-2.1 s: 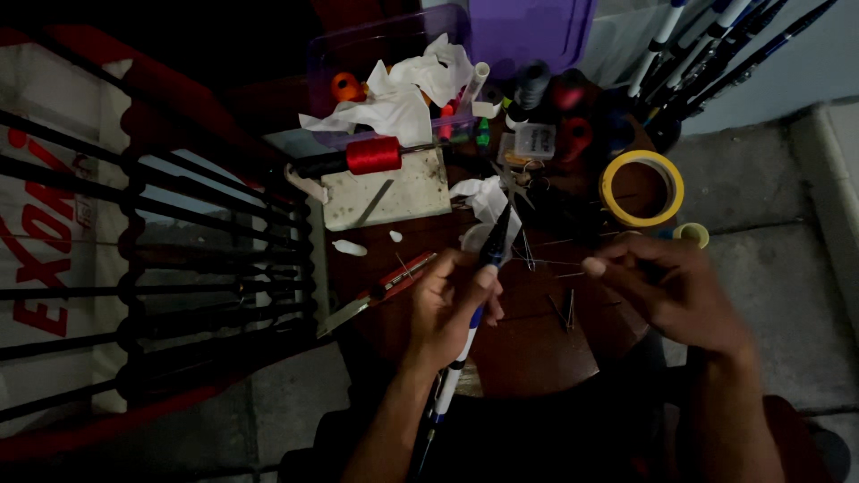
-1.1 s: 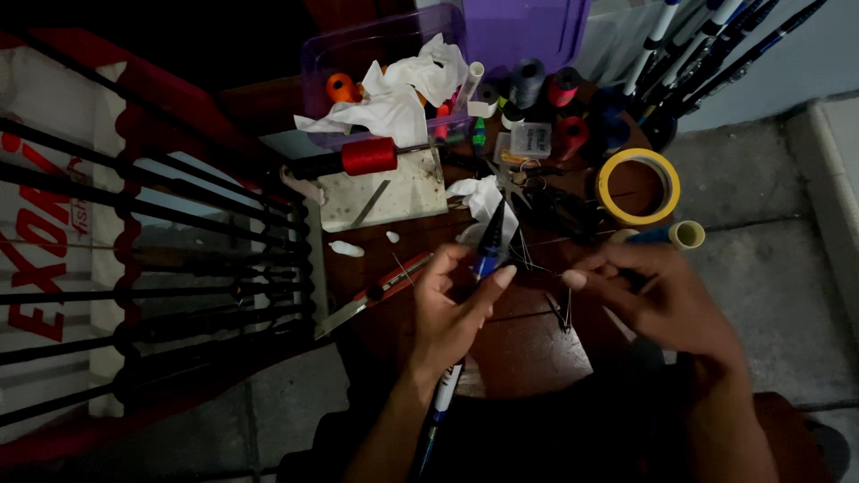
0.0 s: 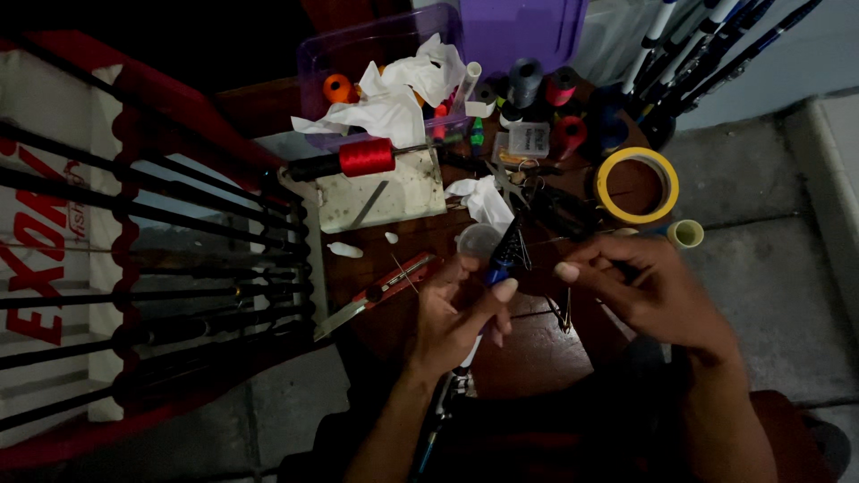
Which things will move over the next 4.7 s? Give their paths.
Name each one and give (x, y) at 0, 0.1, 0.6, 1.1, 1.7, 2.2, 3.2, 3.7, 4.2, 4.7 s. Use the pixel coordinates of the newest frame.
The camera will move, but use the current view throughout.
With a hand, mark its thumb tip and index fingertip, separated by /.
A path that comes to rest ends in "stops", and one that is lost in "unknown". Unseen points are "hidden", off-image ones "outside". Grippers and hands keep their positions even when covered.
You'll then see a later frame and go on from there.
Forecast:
blue and white telescopic fishing rod: (471, 349) (471, 349) (466, 348) (469, 347) (478, 344) (486, 343) (488, 346) (492, 345) (497, 342) (489, 342)
left hand: (512, 290)/(502, 281) (509, 288)/(500, 281) (507, 286)/(491, 267) (518, 294)/(503, 277) (509, 271)/(526, 277) (515, 263)/(529, 300) (508, 269)/(517, 293) (533, 290)/(528, 292) (528, 276)/(539, 300) (519, 264)/(528, 299)

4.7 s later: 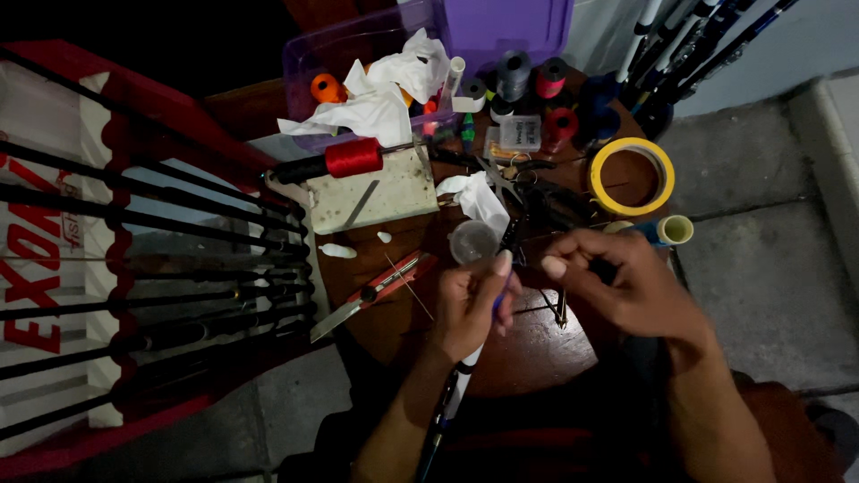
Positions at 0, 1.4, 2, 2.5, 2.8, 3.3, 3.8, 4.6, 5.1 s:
left hand: (507, 261)/(518, 296) (505, 256)/(516, 307) (530, 288)/(519, 296) (523, 286)/(521, 290) (526, 286)/(524, 291) (542, 279)/(529, 298) (543, 295)/(529, 289) (538, 284)/(528, 293) (541, 280)/(531, 288)
right hand: (548, 265)/(542, 269) (530, 277)/(526, 274) (535, 271)/(522, 280) (538, 276)/(529, 266) (545, 273)/(536, 245) (552, 275)/(540, 244) (551, 274)/(540, 246) (554, 276)/(544, 249) (554, 272)/(547, 244)

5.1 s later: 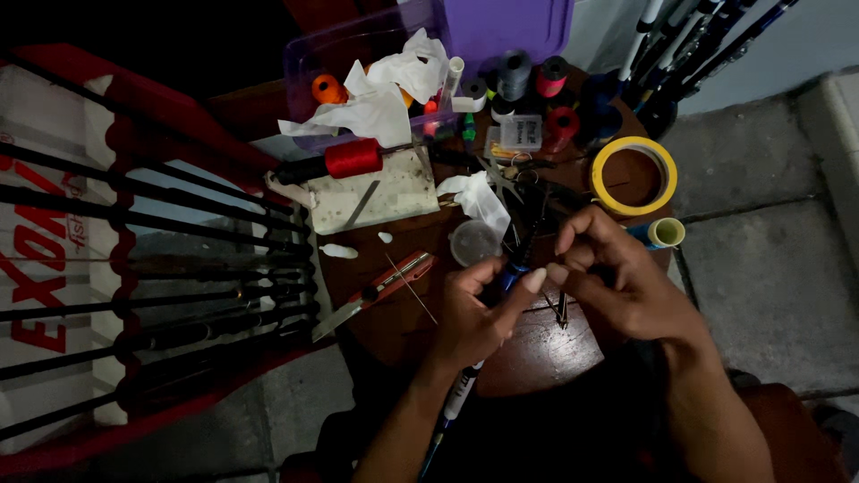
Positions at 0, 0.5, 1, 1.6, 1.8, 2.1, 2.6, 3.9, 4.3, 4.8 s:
blue and white telescopic fishing rod: (486, 341) (490, 341) (493, 341) (493, 339) (493, 338) (472, 326) (448, 327) (438, 326) (438, 324) (450, 327)
thin metal stick: (411, 288) (411, 288) (411, 288) (411, 288) (411, 288) (411, 288) (401, 281) (513, 266) (514, 266) (538, 273)
left hand: (541, 279)/(531, 288) (539, 270)/(530, 290) (532, 264)/(516, 278) (528, 277)/(515, 270) (519, 276)/(512, 258) (506, 250)/(494, 248) (481, 242)/(470, 264) (466, 241)/(455, 263) (465, 239)/(455, 261) (480, 250)/(477, 252)
right hand: (554, 272)/(546, 244) (563, 271)/(545, 243) (559, 274)/(544, 259) (551, 277)/(534, 260) (545, 283)/(526, 259) (539, 322)/(531, 323) (472, 322)/(475, 318) (520, 277)/(532, 277) (523, 278)/(531, 278) (553, 284)/(553, 285)

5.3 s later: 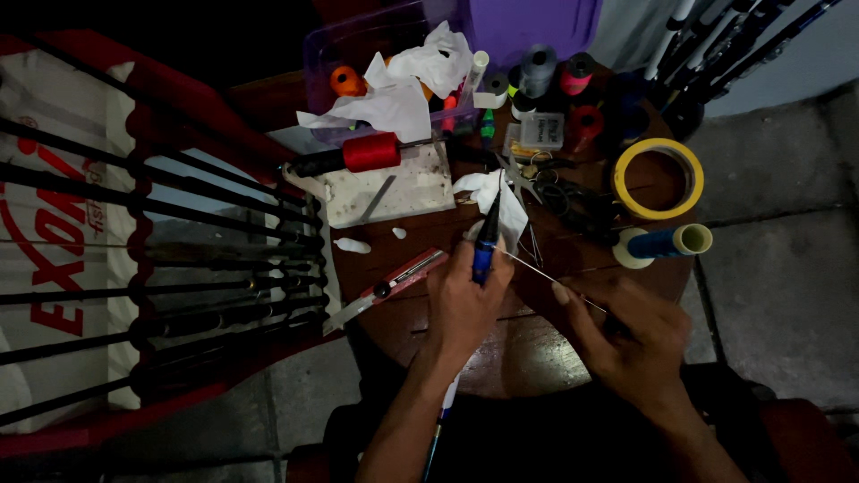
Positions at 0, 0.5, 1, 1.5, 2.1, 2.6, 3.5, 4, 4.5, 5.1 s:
blue and white telescopic fishing rod: (466, 330) (466, 331) (458, 328) (456, 328) (457, 329) (457, 330) (478, 344) (489, 346) (487, 344) (482, 340)
thin metal stick: (548, 278) (552, 281) (582, 292) (541, 272) (538, 271) (566, 281) (599, 298) (591, 300) (577, 292) (605, 298)
left hand: (502, 255)/(491, 261) (502, 253)/(492, 259) (493, 251)/(488, 256) (489, 245)/(478, 265) (489, 245)/(479, 263) (495, 247)/(482, 265) (529, 285)/(514, 269) (540, 285)/(531, 276) (540, 282)/(528, 273) (529, 275)/(523, 261)
right hand: (560, 289)/(562, 284) (560, 289)/(563, 284) (598, 303)/(590, 302) (544, 277)/(556, 281) (541, 276)/(559, 287) (588, 296)/(586, 296) (625, 312)/(632, 309) (616, 319)/(620, 310) (611, 314)/(616, 306) (647, 325)/(642, 321)

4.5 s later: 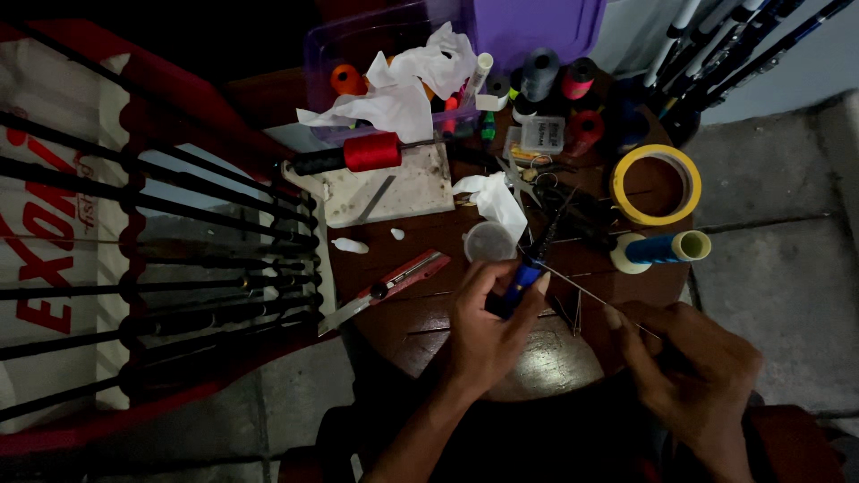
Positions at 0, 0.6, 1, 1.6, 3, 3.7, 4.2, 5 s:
blue and white telescopic fishing rod: (489, 346) (483, 342) (497, 343) (481, 339) (489, 333) (492, 333) (493, 334) (473, 330)
thin metal stick: (591, 295) (611, 302) (441, 282) (417, 281) stops
metal nail clipper: (574, 314) (574, 314) (574, 314) (574, 314) (611, 283) (577, 283) (571, 283) (581, 319)
left hand: (543, 285)/(531, 275) (532, 277)/(525, 263) (538, 286)/(537, 275) (518, 279)/(519, 274) (547, 292)/(547, 285) (553, 294)/(545, 292) (556, 297)/(535, 298) (532, 269)/(526, 268)
right hand: (614, 318)/(619, 309) (647, 329)/(642, 324) (519, 327)/(520, 319) (505, 325)/(519, 297) (615, 309)/(661, 276) (575, 317)/(609, 286) (564, 309)/(604, 284) (565, 338)/(581, 294)

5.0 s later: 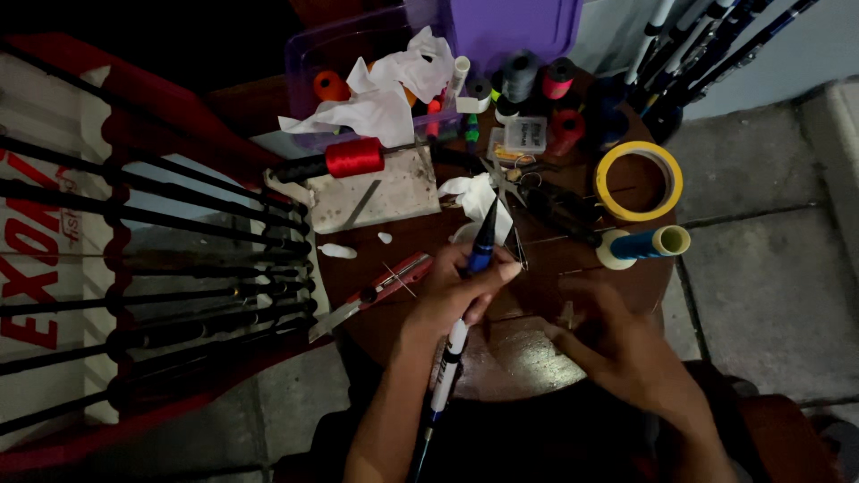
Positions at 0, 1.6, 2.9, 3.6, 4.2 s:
blue and white telescopic fishing rod: (459, 333) (455, 334) (467, 350) stops
left hand: (515, 270)/(510, 270) (483, 268)/(481, 267) (506, 298)/(487, 265) (473, 270)/(490, 281) (482, 272)/(497, 299)
right hand: (552, 337)/(566, 294) (740, 271)/(687, 259) (513, 295)/(517, 280) (527, 290)/(499, 247) (509, 289)/(496, 271)

